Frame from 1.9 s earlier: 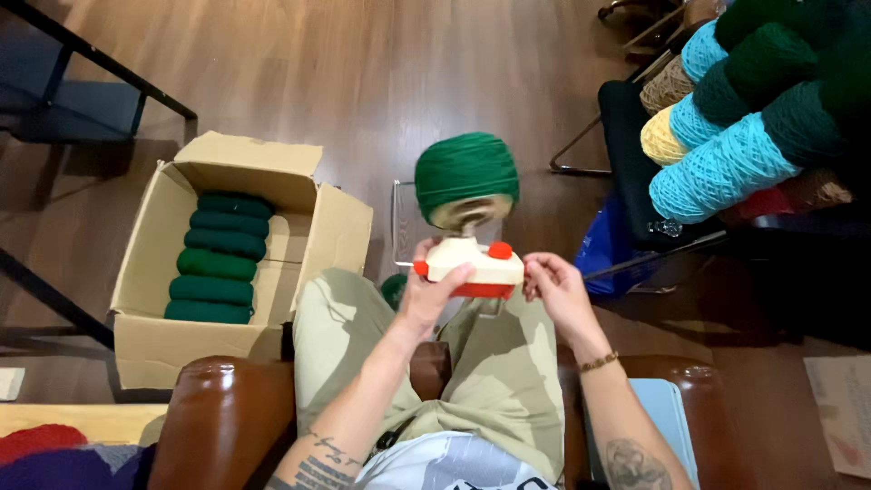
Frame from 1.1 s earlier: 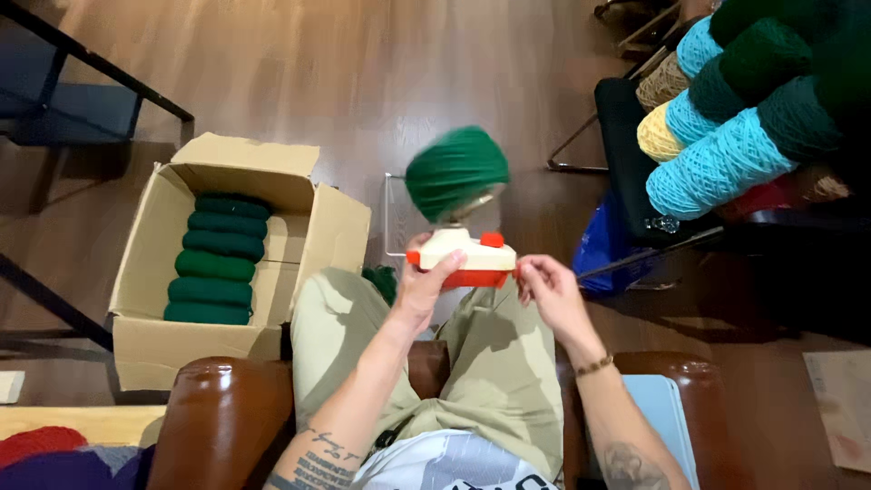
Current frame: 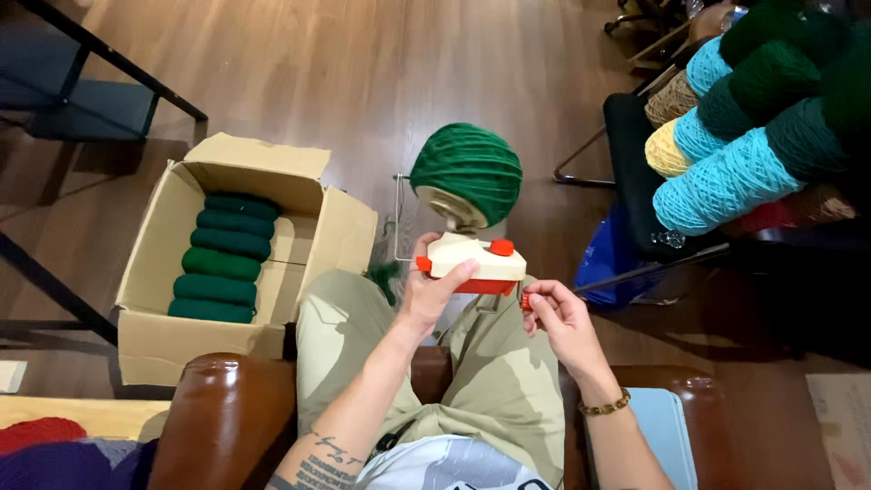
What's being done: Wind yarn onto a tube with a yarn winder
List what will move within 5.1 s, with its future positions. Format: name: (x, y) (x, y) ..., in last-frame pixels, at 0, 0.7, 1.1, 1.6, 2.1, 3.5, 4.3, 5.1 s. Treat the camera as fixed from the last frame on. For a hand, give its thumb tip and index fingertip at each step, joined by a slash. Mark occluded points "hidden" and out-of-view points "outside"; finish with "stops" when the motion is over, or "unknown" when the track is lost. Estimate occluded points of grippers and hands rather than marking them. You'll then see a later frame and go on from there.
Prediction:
cream and red yarn winder: (474, 264) (490, 279) (492, 268) (516, 283) (509, 287) (536, 270) stops
wound green yarn ball on tube: (465, 174) (491, 189) (490, 175) (521, 187) (509, 194) (555, 181) (568, 180) (560, 182)
tangled clump of green yarn: (382, 278) (382, 278) (393, 194) (436, 177) (428, 201) (415, 223) (428, 239) (446, 250)
left hand: (481, 266)/(447, 239) (497, 284)/(466, 250) (499, 271)/(468, 239) (420, 219)/(431, 246) (423, 209)/(415, 210) (403, 231)/(413, 208) (436, 239)/(421, 215) (460, 257)/(448, 255)
right hand: (535, 297)/(526, 290) (569, 232)/(561, 223) (534, 283)/(549, 247) (524, 307)/(532, 249) (523, 308)/(523, 253) (542, 289)/(555, 243) stops

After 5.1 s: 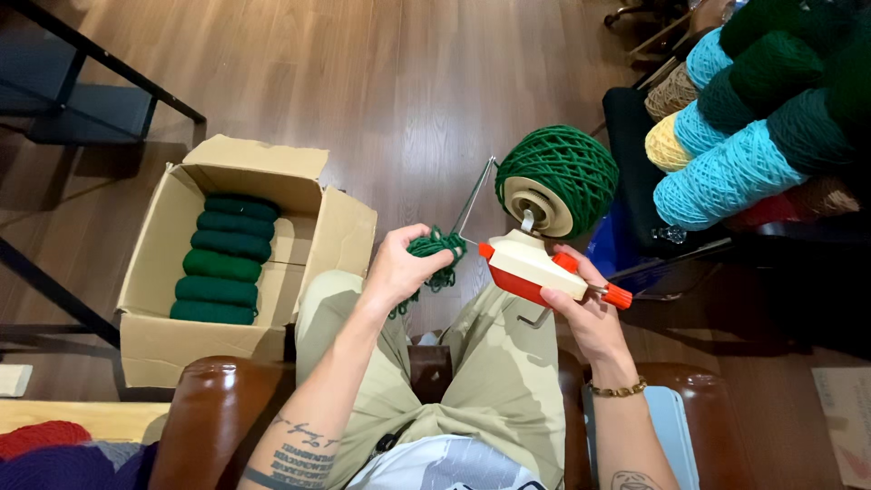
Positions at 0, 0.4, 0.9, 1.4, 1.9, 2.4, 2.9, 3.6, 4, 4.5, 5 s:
cream and red yarn winder: (532, 269) (532, 270) (531, 277) (500, 274) (482, 274) (488, 284) (498, 297) (495, 303) (502, 313) (477, 278) (468, 272)
wound green yarn ball on tube: (555, 181) (555, 181) (551, 183) (511, 183) (482, 182) (481, 199) (486, 221) (496, 227) (519, 237) (455, 193) (441, 191)
tangled clump of green yarn: (434, 256) (446, 277) (404, 307) stops
left hand: (455, 258)/(444, 256) (471, 263)/(463, 265) (452, 230)/(454, 213) (496, 284)/(478, 247) (484, 275)/(445, 243) (494, 284)/(458, 249) (516, 311)/(465, 244) (511, 329)/(460, 250) (514, 338)/(465, 250) (484, 285)/(432, 240) (478, 278)/(439, 252)
right hand: (539, 288)/(556, 242) (539, 288)/(556, 243) (538, 302)/(556, 247) (508, 303)/(525, 247) (558, 260)/(552, 236) (529, 256)/(537, 231) (466, 224)/(460, 216) (463, 216)/(467, 214) (474, 212)/(471, 212) (536, 249)/(529, 241) (530, 300)/(523, 277)

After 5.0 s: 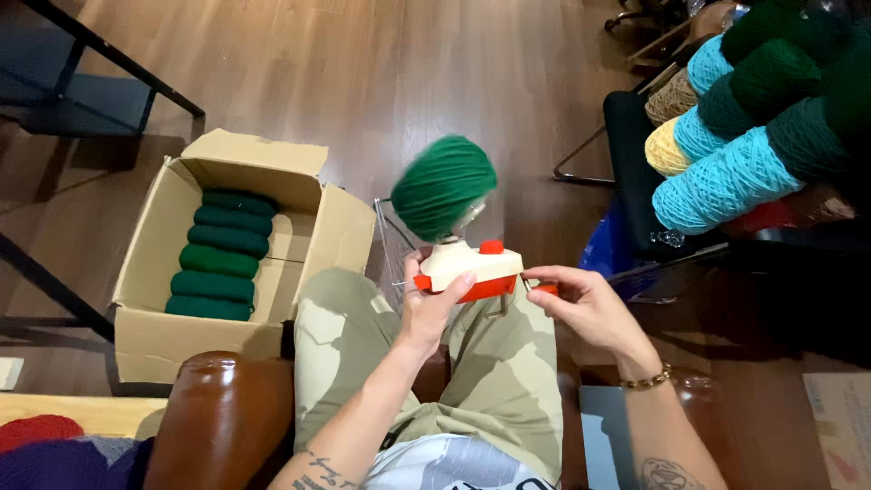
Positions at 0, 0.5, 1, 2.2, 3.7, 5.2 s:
cream and red yarn winder: (470, 269) (481, 276) (488, 276) (493, 277) (476, 275) (490, 290)
wound green yarn ball on tube: (444, 188) (447, 192) (457, 190) (475, 188) (449, 191) (465, 241)
tangled clump of green yarn: (412, 302) (412, 302) (412, 302) (412, 302) (412, 302) (392, 248)
left hand: (479, 275)/(440, 249) (483, 279)/(451, 260) (491, 281)/(459, 255) (492, 279)/(464, 251) (479, 276)/(450, 256) (441, 274)/(420, 238)
right hand: (531, 298)/(524, 275) (530, 267)/(530, 253) (547, 213)/(546, 194) (513, 282)/(505, 252) (548, 297)/(537, 298) (534, 280)/(522, 284)

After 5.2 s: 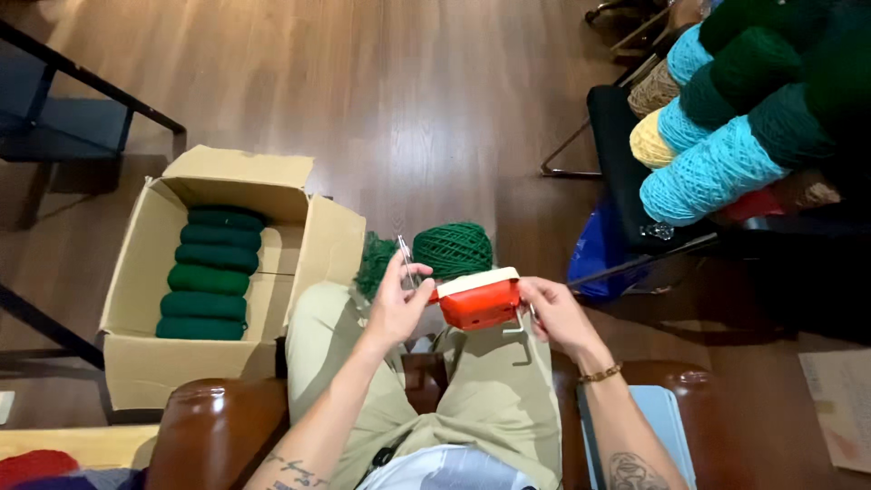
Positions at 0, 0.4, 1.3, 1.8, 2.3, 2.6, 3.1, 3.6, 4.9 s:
cream and red yarn winder: (479, 298) (487, 292) (520, 278) (517, 281) (506, 278) (495, 285) (462, 299) (472, 357) (455, 327)
wound green yarn ball on tube: (452, 250) (459, 233) (475, 203) (481, 213) (475, 206) (462, 217) (434, 226) (493, 275) (452, 251)
tangled clump of green yarn: (376, 264) (382, 277) (396, 309) stops
left hand: (429, 285)/(406, 249) (423, 276)/(413, 239) (423, 234)/(428, 242) (378, 208)/(377, 193) (421, 256)/(422, 275) (426, 264)/(423, 272) (372, 264)/(426, 279) (418, 276)/(456, 312) (378, 277)/(431, 299)
right hand: (523, 286)/(511, 291) (502, 288)/(503, 276) (552, 277)/(547, 256) (543, 283)/(543, 260) (532, 283)/(537, 261) (517, 287)/(520, 268) (485, 312)/(489, 276) (465, 253)/(452, 220) (499, 300)/(503, 284)

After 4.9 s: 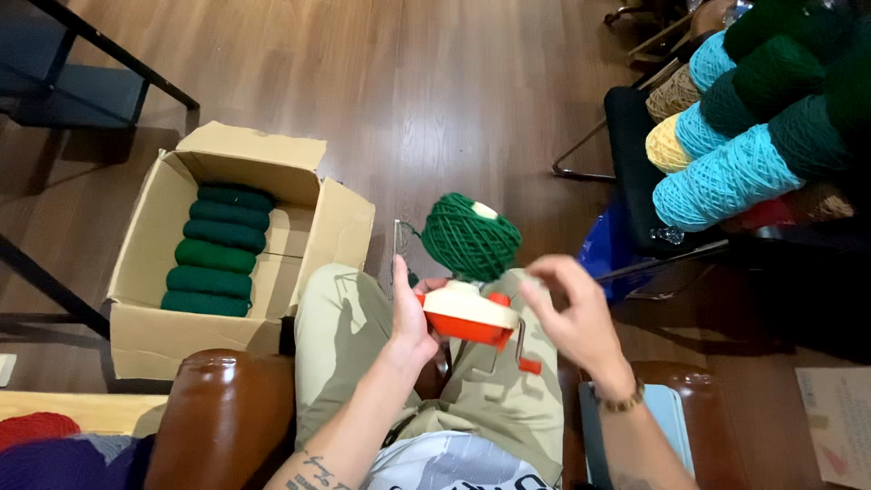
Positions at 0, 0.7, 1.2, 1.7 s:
cream and red yarn winder: (470, 313) (485, 357) (469, 372) (472, 375)
wound green yarn ball on tube: (471, 237) (520, 285) (526, 300) (532, 304)
left hand: (396, 259)/(447, 285) (440, 267)/(476, 311) (440, 275)/(479, 311) (442, 279)/(486, 322)
right hand: (520, 286)/(524, 270) (504, 243)/(486, 220) (473, 235)/(471, 243) (480, 246)/(461, 273)

